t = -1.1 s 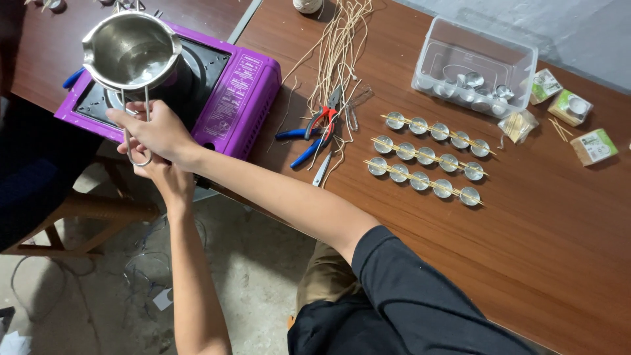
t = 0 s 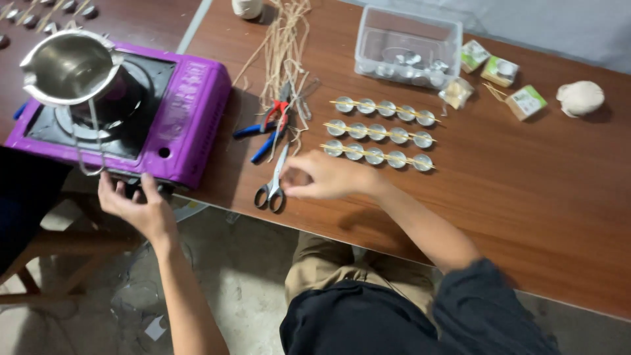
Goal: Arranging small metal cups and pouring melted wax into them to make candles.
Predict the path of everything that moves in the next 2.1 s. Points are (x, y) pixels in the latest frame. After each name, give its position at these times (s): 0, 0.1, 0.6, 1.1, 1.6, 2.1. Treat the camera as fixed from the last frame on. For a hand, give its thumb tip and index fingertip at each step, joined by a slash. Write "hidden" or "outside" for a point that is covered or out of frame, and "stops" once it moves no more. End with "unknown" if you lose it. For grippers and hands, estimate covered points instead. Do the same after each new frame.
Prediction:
left hand: (143, 175)/(104, 173) (156, 182)/(126, 177) (352, 190)/(358, 190) (392, 207)/(389, 181) (389, 203)/(388, 181) (388, 204)/(387, 180)
right hand: (286, 192)/(283, 187) (327, 200)/(319, 191) (461, 210)/(458, 204) (425, 216)/(453, 189) (422, 213)/(450, 186) (421, 213)/(450, 187)

